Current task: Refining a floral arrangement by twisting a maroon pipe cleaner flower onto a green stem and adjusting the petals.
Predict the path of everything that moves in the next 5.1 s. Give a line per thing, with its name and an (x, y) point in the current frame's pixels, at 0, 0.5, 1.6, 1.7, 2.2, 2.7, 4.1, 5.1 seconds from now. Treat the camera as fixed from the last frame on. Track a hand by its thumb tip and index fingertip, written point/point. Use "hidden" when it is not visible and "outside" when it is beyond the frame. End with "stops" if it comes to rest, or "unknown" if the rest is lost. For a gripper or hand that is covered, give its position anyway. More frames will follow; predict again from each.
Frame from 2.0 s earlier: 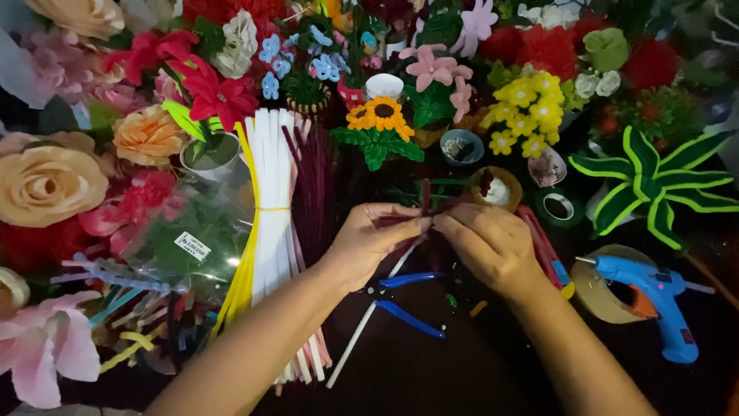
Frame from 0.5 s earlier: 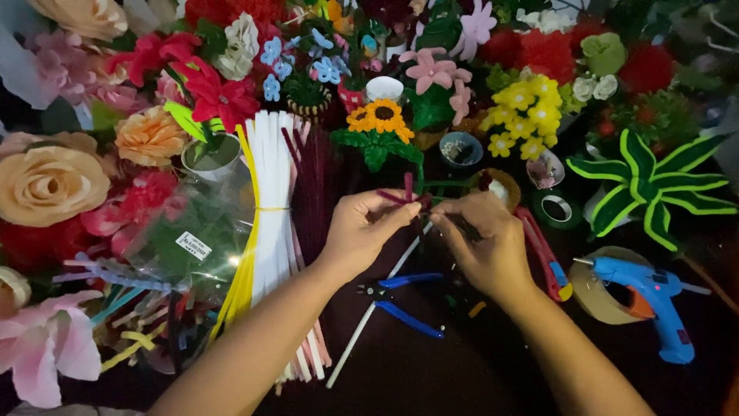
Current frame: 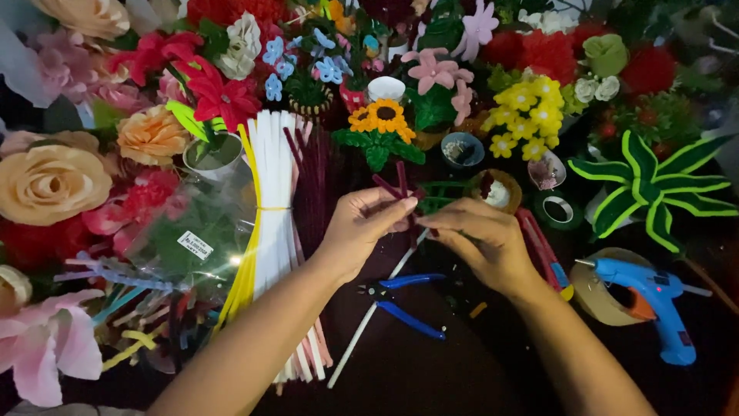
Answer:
maroon pipe cleaner flower with green stem: (412, 200) (421, 207) stops
left hand: (415, 201)/(416, 200) (422, 210)/(424, 212) (430, 217)/(428, 210) (430, 214)/(429, 210) (428, 215)/(431, 213) (432, 213)/(431, 215) (426, 217)/(429, 213) (423, 221)/(425, 214)
right hand: (430, 230)/(421, 221) (426, 241)/(420, 231) (431, 219)/(434, 218) (429, 221)/(433, 221) (427, 217)/(432, 223) (430, 218)/(435, 221) (442, 217)/(438, 221) (444, 218)/(433, 217)

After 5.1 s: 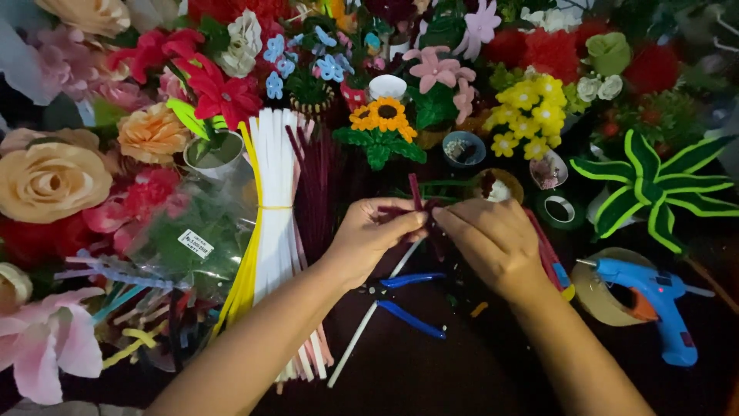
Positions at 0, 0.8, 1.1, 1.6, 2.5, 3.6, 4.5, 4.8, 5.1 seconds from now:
left hand: (424, 220)/(427, 213) (435, 218)/(432, 220) (432, 216)/(430, 213) (428, 204)/(425, 200) (425, 211)/(422, 215) (426, 211)/(430, 204) (432, 215)/(436, 208) (435, 215)/(434, 211) (441, 214)/(439, 214)
right hand: (445, 217)/(434, 216) (437, 212)/(437, 227) (440, 206)/(439, 214) (438, 212)/(442, 206) (447, 233)/(434, 227) (434, 222)/(437, 215) stops

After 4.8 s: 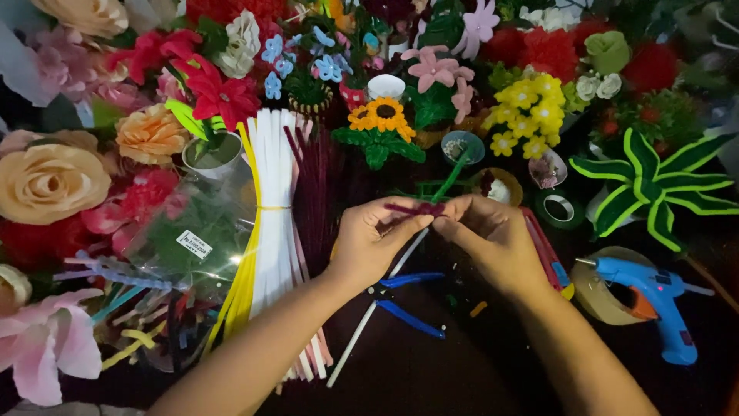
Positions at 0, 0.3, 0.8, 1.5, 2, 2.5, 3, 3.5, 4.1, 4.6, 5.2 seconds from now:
maroon pipe cleaner flower with green stem: (427, 209) (429, 213) (425, 205) (424, 204) (427, 222) (428, 211) (425, 211) (420, 205) (412, 193) (421, 210) (426, 210)
left hand: (433, 215)/(432, 211) (439, 214)/(437, 213) (429, 213)/(431, 211) (421, 210)/(419, 210) (434, 227)/(433, 227) (435, 218)/(432, 214) (430, 221)/(428, 217) (421, 219)/(425, 209) (417, 205)/(417, 194) (423, 221)/(425, 207) (424, 216)/(430, 207)
right hand: (434, 221)/(440, 224) (433, 223)/(437, 224) (437, 215)/(430, 215) (449, 212)/(444, 203) (447, 220)/(450, 237) (435, 214)/(439, 228) (443, 211)/(440, 216) (438, 187)/(451, 185) (452, 202)/(450, 180) (445, 227)/(435, 228) (437, 221)/(441, 218)

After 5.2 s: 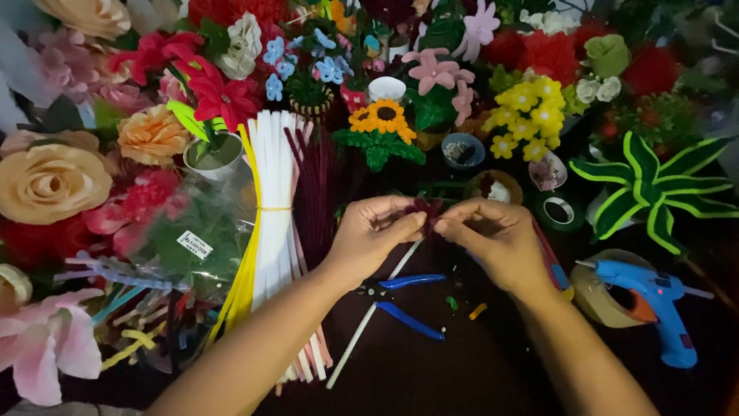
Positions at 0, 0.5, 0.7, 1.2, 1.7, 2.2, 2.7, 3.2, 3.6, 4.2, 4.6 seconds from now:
left hand: (425, 217)/(430, 208) (430, 221)/(432, 213) (428, 216)/(433, 209) (425, 216)/(429, 212) (428, 214)/(433, 211) (433, 224)/(436, 221) (433, 223)/(432, 218) (431, 218)/(433, 213) (434, 223)/(436, 222) (422, 206)/(421, 200) (427, 215)/(427, 202)
right hand: (437, 223)/(441, 220) (431, 223)/(437, 220) (435, 217)/(440, 213) (433, 217)/(437, 216) (446, 208)/(444, 197) (444, 219)/(448, 230) (436, 220)/(442, 231) (442, 213)/(442, 223) (441, 210)/(443, 211) (417, 226)/(428, 220) (435, 216)/(442, 207)

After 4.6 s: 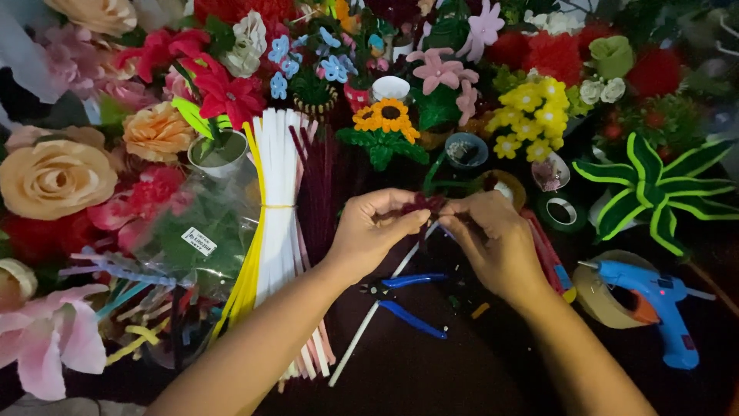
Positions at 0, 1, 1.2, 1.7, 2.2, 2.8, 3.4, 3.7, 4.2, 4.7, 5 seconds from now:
maroon pipe cleaner flower with green stem: (425, 205) (431, 209) (430, 208) (430, 209) (427, 206) (428, 206) (431, 217) (430, 213) (431, 223) (431, 217) (431, 211)
left hand: (431, 213)/(431, 201) (429, 217)/(433, 204) (425, 214)/(432, 201) (432, 216)/(436, 205) (432, 214)/(436, 205) (427, 213)/(430, 208) (438, 227)/(438, 223) (431, 222)/(429, 218) (432, 235)/(431, 232) (433, 229)/(434, 225) (431, 220)/(432, 218)
right hand: (439, 215)/(445, 206) (442, 238)/(439, 229) (433, 232)/(439, 224) (433, 222)/(441, 222) (443, 215)/(443, 222) (448, 214)/(448, 191) (444, 222)/(448, 228) (437, 221)/(438, 224) (450, 222)/(457, 242) (443, 218)/(442, 236) (456, 208)/(449, 223)

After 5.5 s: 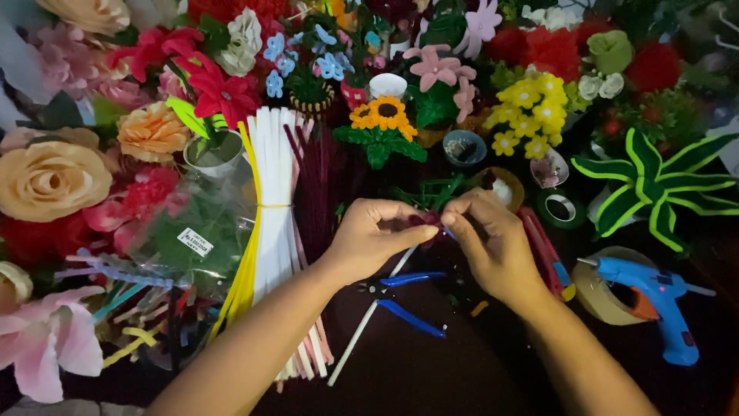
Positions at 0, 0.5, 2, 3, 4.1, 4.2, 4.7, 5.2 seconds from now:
maroon pipe cleaner flower with green stem: (428, 218) (422, 205) (422, 202) (431, 215) (432, 217) (432, 218) (428, 209) (427, 218)
left hand: (435, 231)/(434, 226) (427, 215)/(425, 205) (428, 209)/(432, 200) (421, 211)/(434, 208) (436, 225)/(442, 214) (435, 225)/(439, 217) (428, 214)/(430, 212) (433, 225)/(436, 221)
right hand: (442, 212)/(443, 222) (438, 212)/(437, 204) (456, 205)/(438, 195) (444, 232)/(445, 226) (429, 227)/(434, 231) (430, 224)/(441, 228) (442, 220)/(445, 200) (439, 223)/(440, 219)

